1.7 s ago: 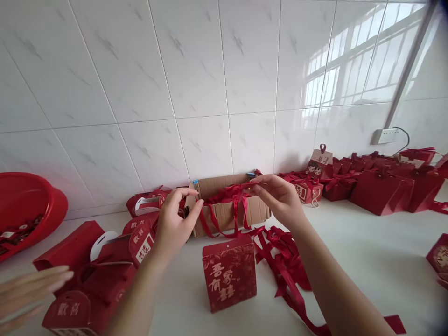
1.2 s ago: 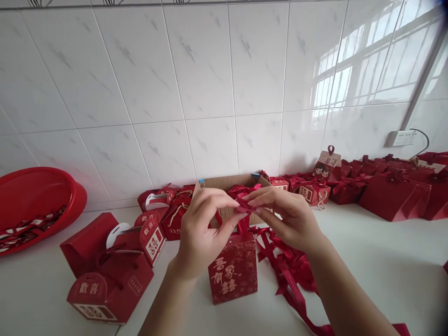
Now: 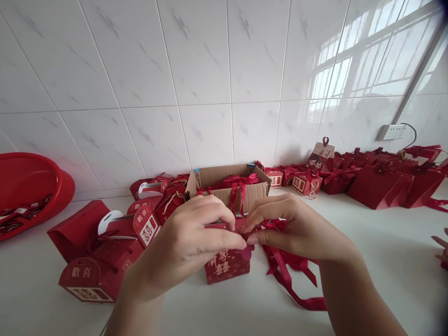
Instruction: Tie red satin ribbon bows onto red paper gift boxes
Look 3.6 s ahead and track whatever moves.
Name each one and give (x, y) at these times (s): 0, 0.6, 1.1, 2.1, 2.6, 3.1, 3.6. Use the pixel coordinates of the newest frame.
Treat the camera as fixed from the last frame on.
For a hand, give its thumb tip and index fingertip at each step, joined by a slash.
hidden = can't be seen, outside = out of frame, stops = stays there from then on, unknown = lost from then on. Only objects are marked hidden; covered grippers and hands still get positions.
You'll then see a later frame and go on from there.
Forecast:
red patterned gift box with gold characters: (228, 259) (228, 259) (228, 259) (225, 228) (230, 210) (235, 215) (242, 209)
short dark red strap: (246, 248) (235, 235) (227, 231) (253, 203) (247, 208) (247, 208) hidden
left hand: (234, 235)/(244, 252) (227, 219)/(231, 234) (216, 207)/(223, 221) (221, 214)/(216, 196) (216, 180)/(213, 181) (226, 193)/(226, 194) (252, 210)/(227, 186)
right hand: (250, 242)/(242, 242) (244, 229)/(242, 234) (237, 218)/(231, 225) (250, 186)/(248, 187) (244, 194)/(242, 195) (249, 194)/(242, 195) (245, 189)/(258, 191)

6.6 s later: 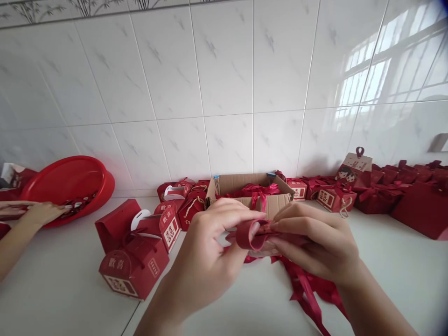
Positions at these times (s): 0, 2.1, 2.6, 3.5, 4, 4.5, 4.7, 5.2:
red patterned gift box with gold characters: (270, 241) (252, 236) (295, 244) outside stops
short dark red strap: (249, 234) (246, 230) (283, 193) outside hidden hidden hidden hidden
left hand: (254, 232)/(274, 221) (260, 229)/(246, 213) (245, 213)/(230, 170) (231, 201)/(231, 190) (229, 222)/(233, 218) (227, 235)/(234, 231) stops
right hand: (272, 238)/(274, 238) (279, 228)/(282, 231) (293, 206)/(302, 205) (278, 203)/(272, 190) (276, 206)/(265, 200) (220, 215)/(214, 218) (214, 215)/(214, 211) (218, 212)/(216, 215)

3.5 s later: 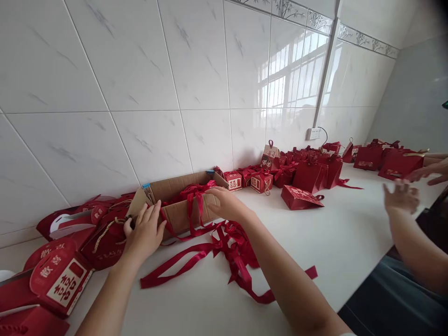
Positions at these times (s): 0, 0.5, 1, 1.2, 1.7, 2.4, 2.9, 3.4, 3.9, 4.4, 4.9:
cardboard box of red ribbons: (181, 207) (181, 205) (186, 207) (188, 207) (186, 208) (182, 208) (175, 195) stops
tan leather strap: hidden hidden hidden hidden hidden (229, 231) (222, 282) (201, 321) (211, 301) (259, 236) (210, 218)
plain red tapered gift box: outside outside outside outside outside outside outside outside outside (64, 277) (149, 249)
left hand: (162, 217)/(161, 204) (160, 242)/(165, 235) (157, 259)/(167, 250) (157, 261)/(167, 252) (156, 261)/(167, 252) (154, 234)/(164, 224) (196, 241)/(206, 226) (178, 276)/(183, 285) unknown
right hand: (210, 205)/(203, 194) (207, 209)/(197, 206) (147, 238)/(138, 245) (141, 240)/(143, 234) (148, 233)/(145, 238) (228, 184)/(230, 181) (231, 258)/(234, 244) (199, 310)/(192, 286) (209, 291)/(202, 286) (234, 248)/(235, 238) (206, 207)/(215, 194)

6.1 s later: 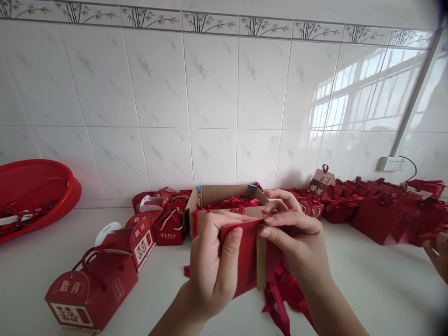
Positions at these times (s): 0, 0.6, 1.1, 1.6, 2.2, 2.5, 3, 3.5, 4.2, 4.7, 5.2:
tan leather strap: (261, 259) (259, 252) (237, 227) (206, 235) (226, 264) (227, 262) (226, 262) (233, 268) (235, 270) (236, 263) (235, 253)
plain red tapered gift box: (246, 254) (264, 239) (265, 239) (237, 261) (244, 258) (250, 257) (253, 256) (249, 251) (248, 237) (249, 235) (251, 234)
left hand: (235, 231)/(245, 226) (263, 235)/(243, 217) (217, 232)/(216, 234) (190, 218)/(187, 215) (240, 249)/(248, 246) (242, 247)/(247, 244) (243, 248)/(249, 252) (243, 258)/(244, 251) (241, 256)/(255, 256) (242, 254)/(256, 250) (241, 242)/(238, 230)
right hand: (258, 230)/(270, 218) (261, 223)/(282, 226) (261, 220)/(282, 225) (238, 264)/(259, 259) (240, 267)/(258, 268) (242, 268)/(262, 267) (243, 270)/(265, 267) (247, 263)/(267, 264) (255, 255)/(261, 253) (253, 250)/(259, 244) (252, 246)/(266, 244)

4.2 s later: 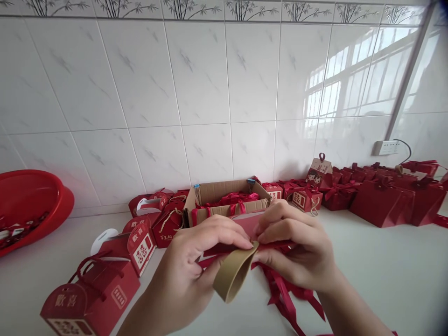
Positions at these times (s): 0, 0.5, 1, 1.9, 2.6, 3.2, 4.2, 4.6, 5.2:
tan leather strap: (234, 273) (234, 266) (232, 255) (226, 217) (324, 183) (331, 196) hidden hidden hidden
plain red tapered gift box: (246, 235) (247, 233) (250, 232) (244, 254) (318, 217) (323, 216) hidden hidden hidden
red arched gift box with rope handles: (91, 297) (91, 297) (91, 297) (91, 297) (91, 297) (91, 297) (91, 297) (91, 297) (118, 322)
left hand: (240, 257)/(254, 256) (242, 254)/(255, 249) (239, 242)/(235, 229) (238, 219)/(227, 212) (227, 216)/(213, 193) (219, 296)/(226, 258) (206, 269)/(207, 249) outside (105, 328)/(102, 291)
right hand: (255, 255)/(261, 252) (252, 250)/(258, 243) (251, 245)/(266, 242) (236, 236)/(245, 222) (318, 185)/(320, 185) (263, 254)/(251, 253) (275, 238)/(268, 231) (280, 242)/(271, 234) (269, 253)/(258, 248)

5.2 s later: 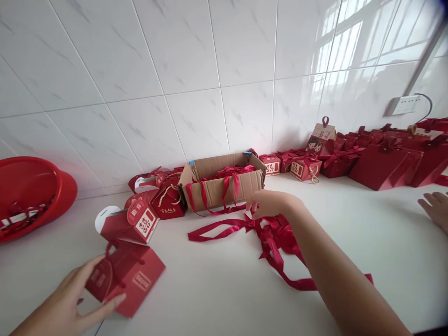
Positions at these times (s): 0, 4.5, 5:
red arched gift box with rope handles: (126, 278) (231, 250) (231, 250)
long red satin ribbon: (218, 230) (177, 211) hidden
right hand: (258, 219)/(249, 215) (263, 207)/(277, 218) (287, 198)/(292, 205)

